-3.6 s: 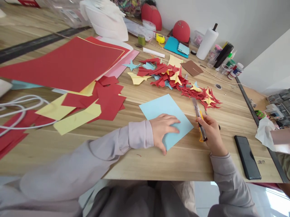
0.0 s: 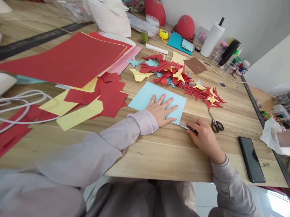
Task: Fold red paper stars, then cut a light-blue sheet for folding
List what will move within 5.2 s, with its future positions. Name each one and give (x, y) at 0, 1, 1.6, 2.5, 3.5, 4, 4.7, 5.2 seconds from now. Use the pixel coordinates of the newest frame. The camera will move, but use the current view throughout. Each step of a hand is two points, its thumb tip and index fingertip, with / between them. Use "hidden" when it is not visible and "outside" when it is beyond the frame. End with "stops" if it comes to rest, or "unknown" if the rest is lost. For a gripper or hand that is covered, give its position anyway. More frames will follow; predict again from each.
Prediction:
light-blue paper sheet: (158, 101) (158, 102) (158, 103) hidden (158, 101) (159, 101) (171, 112) (197, 92)
yellow utility knife: (191, 129) (190, 130) (190, 129) (188, 129) (212, 117) (228, 131) stops
left hand: (175, 119)/(178, 106) (176, 119)/(178, 106) (170, 108)/(172, 99) unknown
right hand: (189, 129)/(186, 124) (188, 130)/(184, 125) (188, 129)/(185, 123) (187, 130)/(183, 125) (213, 120)/(211, 113) (220, 120)/(217, 116) (192, 122)/(186, 115) (210, 114)/(204, 112)

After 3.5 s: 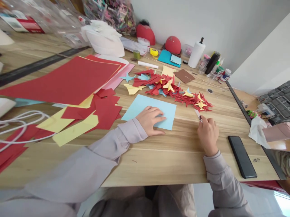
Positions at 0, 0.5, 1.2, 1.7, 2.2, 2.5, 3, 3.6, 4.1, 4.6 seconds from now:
light-blue paper sheet: (150, 110) (151, 110) (163, 119) (185, 99) (174, 107) (176, 115) (177, 114) (172, 113) (170, 120) (168, 117)
light-blue paper sheet: hidden hidden (150, 113) (150, 113) (139, 117) (130, 120) (140, 124) (102, 116) (99, 118) (99, 118)
yellow utility knife: (201, 120) (218, 131) stops
left hand: (165, 133)/(166, 119) (165, 132)/(163, 125) (169, 130)/(173, 130) (179, 152)/(182, 141) (138, 132)/(139, 129) (139, 132)/(140, 128) (145, 151)/(159, 143) (99, 141)/(123, 134) (163, 132)/(165, 130) (152, 123)/(149, 126)
right hand: (202, 123)/(201, 116) (210, 122)/(207, 119) (183, 127)/(177, 120) (198, 117)/(193, 116) (196, 120)/(191, 116) (196, 124)/(190, 117) (194, 124)/(187, 117) (191, 126)/(184, 120) (180, 135)/(177, 135) (189, 130)/(181, 129)

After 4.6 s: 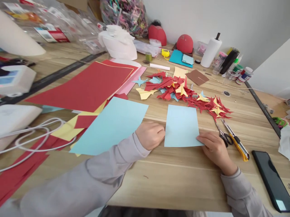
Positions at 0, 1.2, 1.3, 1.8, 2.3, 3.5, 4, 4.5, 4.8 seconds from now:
light-blue paper sheet: (182, 126) (199, 122) (199, 122) (199, 121) (190, 139) (174, 138) (174, 136) (179, 139) (180, 143)
black-handled scissors: (223, 135) hidden hidden hidden hidden (219, 131) (213, 131) (204, 127) (213, 132)
left hand: (165, 132)/(161, 135) (173, 132)/(174, 130) (173, 131)/(174, 129) (174, 131)/(173, 127) (165, 130)/(165, 129) (168, 128)/(166, 116) (168, 128)/(166, 119) (171, 127)/(169, 117) (173, 131)/(171, 120)
right hand: (205, 142)/(196, 140) (217, 126)/(215, 124) (218, 126)/(216, 124) (218, 125)/(218, 124) (222, 125)/(213, 126) (224, 139)/(221, 132) (217, 137)/(219, 137) (206, 134)/(207, 129) (209, 136)/(209, 131)

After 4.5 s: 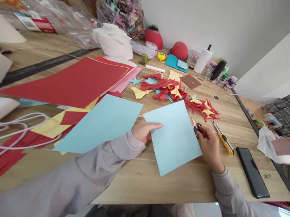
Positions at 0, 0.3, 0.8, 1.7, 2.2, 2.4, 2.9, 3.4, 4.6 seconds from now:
light-blue paper sheet: (173, 136) (174, 140) (178, 160) (170, 156) (171, 160) (171, 157) (172, 152) (177, 147) (177, 150)
black-handled scissors: (196, 127) (204, 131) (208, 131) (207, 132) (208, 131) (211, 130) (209, 129) (200, 125) hidden
left hand: (166, 125)/(164, 116) (168, 128)/(166, 119) (174, 142)/(175, 134) (169, 138)/(172, 128) (170, 141)/(173, 132) (170, 139)/(173, 130) (169, 136)/(172, 127) (169, 128)/(168, 120) (169, 130)/(168, 121)
right hand: (198, 132)/(198, 128) (200, 133)/(200, 129) (195, 135)/(199, 134) (195, 135)/(197, 134) (195, 134)/(199, 133) (199, 132)/(201, 132) (198, 131)/(199, 132) (189, 141)/(190, 136) (190, 142)/(190, 142)

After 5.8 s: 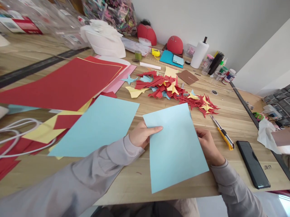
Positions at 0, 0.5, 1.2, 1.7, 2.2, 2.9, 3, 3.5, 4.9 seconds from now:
black-handled scissors: (193, 122) (193, 122) (194, 125) (195, 127) stops

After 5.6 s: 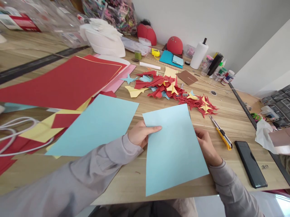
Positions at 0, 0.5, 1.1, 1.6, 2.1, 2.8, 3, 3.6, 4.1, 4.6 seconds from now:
light-blue paper sheet: (173, 148) (173, 149) (173, 149) (172, 148) (171, 141) (172, 142) stops
black-handled scissors: (192, 122) (194, 129) (194, 129) (195, 128) (193, 128) (190, 118) stops
right hand: (188, 135)/(187, 138) (188, 134)/(186, 136) (189, 134)/(186, 137) (190, 131)/(193, 139) (188, 134)/(188, 139) (188, 136)/(186, 138) (187, 136)/(186, 139) stops

